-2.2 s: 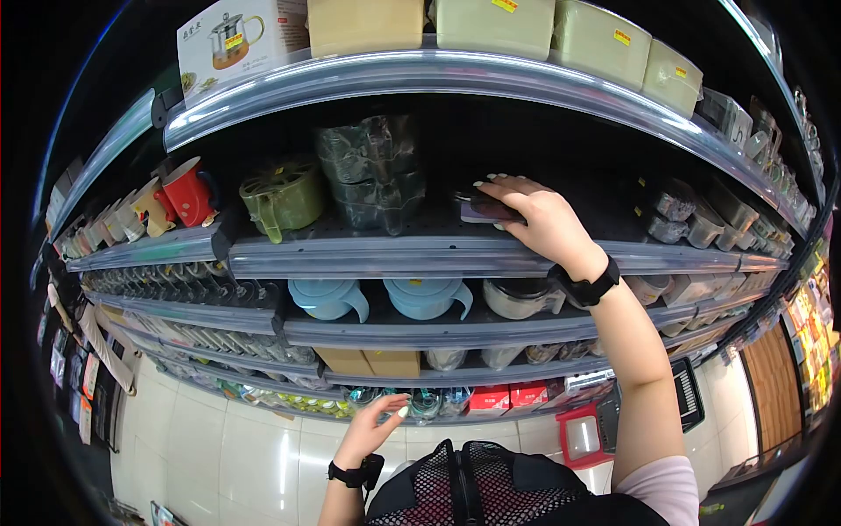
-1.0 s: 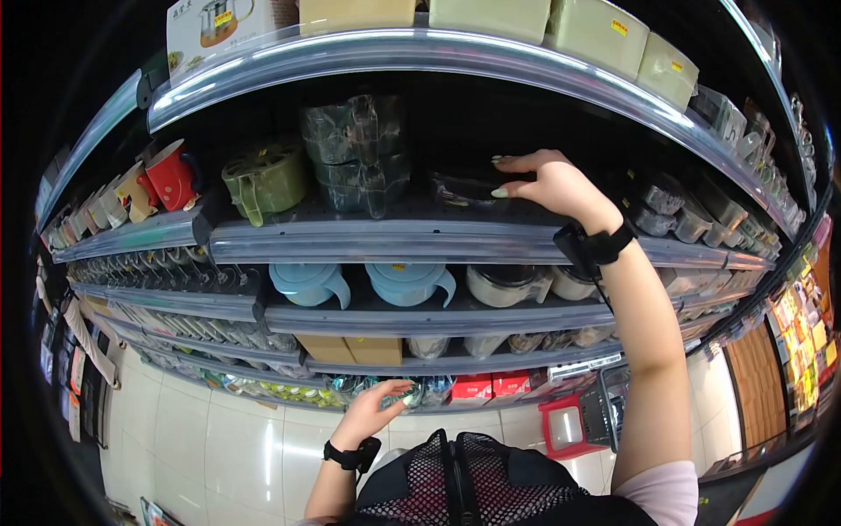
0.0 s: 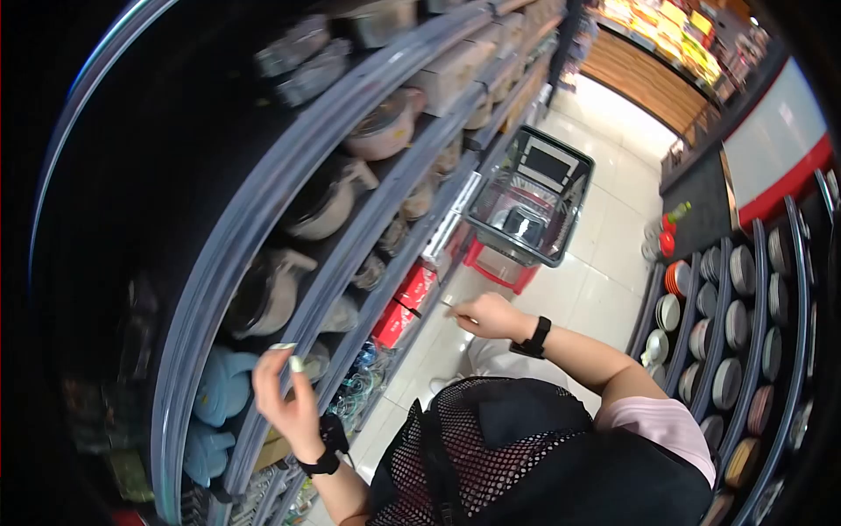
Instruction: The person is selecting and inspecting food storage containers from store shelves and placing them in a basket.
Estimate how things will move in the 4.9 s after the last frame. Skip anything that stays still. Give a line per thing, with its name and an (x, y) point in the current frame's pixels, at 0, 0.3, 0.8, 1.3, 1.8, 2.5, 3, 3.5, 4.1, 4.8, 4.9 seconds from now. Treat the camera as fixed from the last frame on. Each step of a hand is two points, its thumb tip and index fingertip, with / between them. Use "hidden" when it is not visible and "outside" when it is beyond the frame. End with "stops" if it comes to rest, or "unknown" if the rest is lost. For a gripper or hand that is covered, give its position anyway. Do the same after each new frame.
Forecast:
glass food container with dark lid: (524, 225) (524, 225) (524, 225) (521, 229) (516, 221) (543, 169) (521, 168) (445, 281) (255, 409) (99, 343) (93, 344)
left hand: (293, 364)/(286, 348) (305, 188)/(280, 155) (321, 139)/(284, 126) (313, 141)/(272, 135) (325, 134)/(276, 129) (321, 135)/(281, 124) (301, 157)/(266, 134) (416, 314)/(369, 277) (253, 425)/(228, 438) (194, 406)/(153, 411) (191, 402)/(153, 409)
right hand: (459, 316)/(450, 314) (531, 266)/(528, 262) (526, 227)/(550, 226) (522, 230)/(538, 233) (517, 217)/(531, 222) (556, 167)/(540, 173) (534, 156)/(512, 164) (423, 247)/(422, 273) (338, 436)/(244, 407) (118, 349)/(69, 357) (107, 351)/(64, 357)

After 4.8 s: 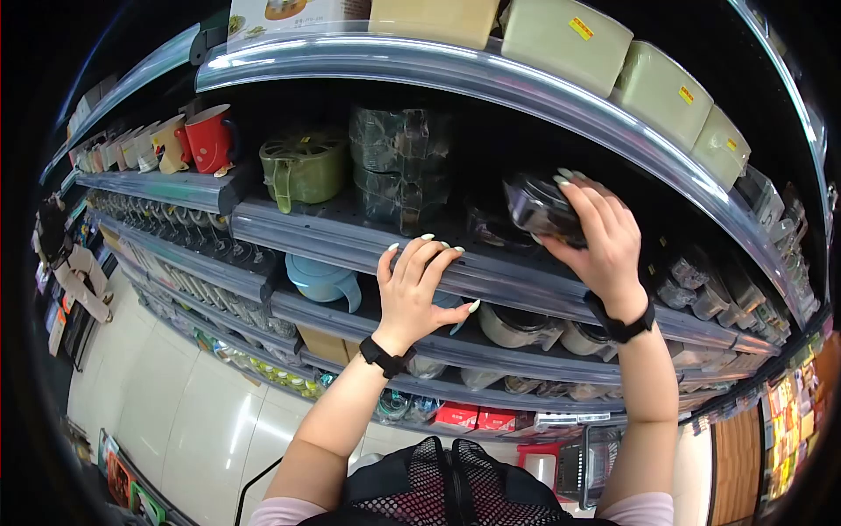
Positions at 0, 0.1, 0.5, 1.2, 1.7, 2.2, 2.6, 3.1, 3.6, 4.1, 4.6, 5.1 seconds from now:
glass food container with dark lid: (549, 208) (532, 191) (517, 185) (522, 193) stops
left hand: (473, 298)/(454, 248) (473, 293)/(454, 247) (457, 285)/(454, 248) (457, 284)/(455, 250) (448, 287)/(453, 248) (447, 277)/(447, 242) (452, 274)/(449, 242) stops
right hand: (559, 237)/(575, 189) (540, 215)/(551, 164) (525, 212)/(528, 154) (559, 284)/(589, 253) (556, 282)/(576, 278) (560, 288)/(580, 279) (563, 290)/(580, 281) (561, 286)/(578, 278) (558, 285)/(575, 275) (557, 285)/(573, 274) stops

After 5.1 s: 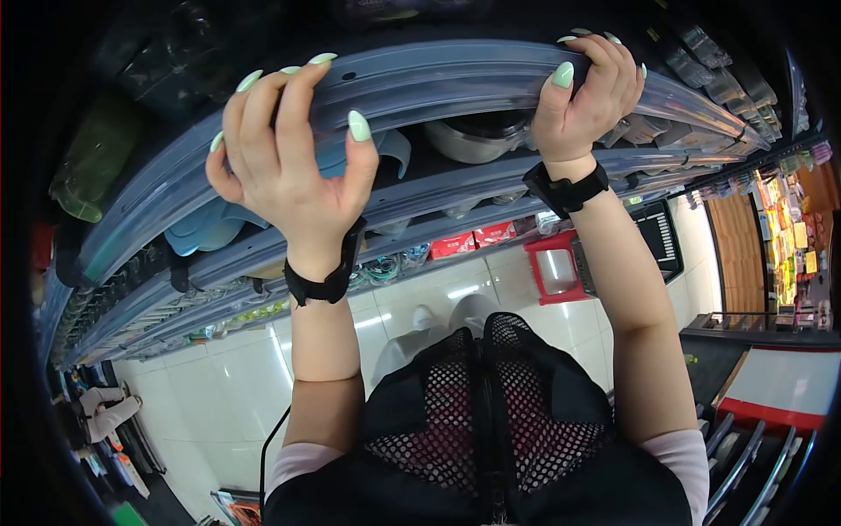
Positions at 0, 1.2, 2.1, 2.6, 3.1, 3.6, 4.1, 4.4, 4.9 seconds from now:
green lunch box with clear lid: (614, 256) (614, 256) (614, 256) (614, 256) (613, 254) (613, 250) (618, 244) (623, 241) (646, 236)
left hand: (360, 113)/(326, 64) (352, 109)/(304, 60) (687, 94)/(714, 60) (689, 89)/(684, 40) (686, 89)/(665, 42) (680, 87)/(654, 44) stops
right hand: (551, 58)/(565, 32) (547, 70)/(568, 48) (620, 269)/(624, 273) (593, 267)/(592, 282) (600, 266)/(609, 278) (601, 263)/(607, 278) (612, 254)/(614, 270) (613, 246)/(617, 266) (637, 240)/(637, 259)

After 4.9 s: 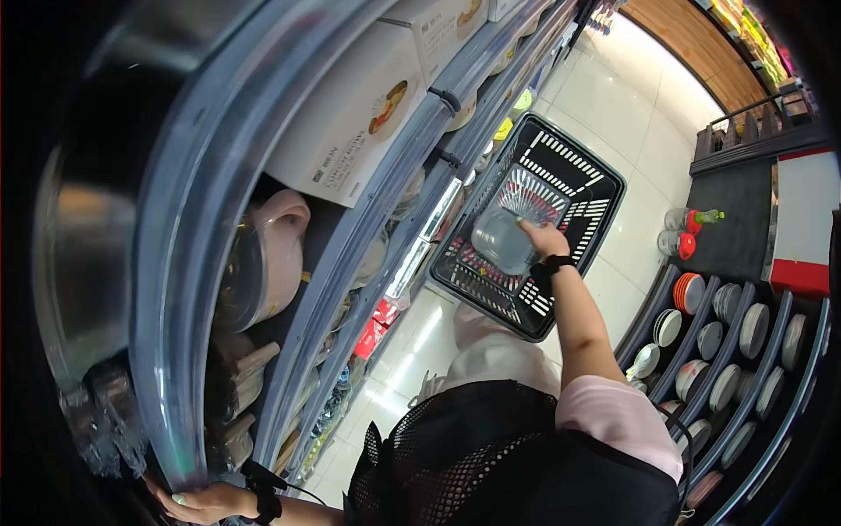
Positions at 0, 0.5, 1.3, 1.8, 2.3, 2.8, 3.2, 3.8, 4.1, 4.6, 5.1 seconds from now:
green lunch box with clear lid: (506, 241) (561, 245) outside outside (161, 525) (148, 507) outside (144, 517) (146, 515) (149, 518) (148, 510)
left hand: (177, 498)/(148, 474) (172, 481)/(147, 470) outside outside unknown
right hand: (518, 220)/(545, 225) (597, 222)/(559, 236) (300, 441)/(300, 448) outside/(195, 504) unknown

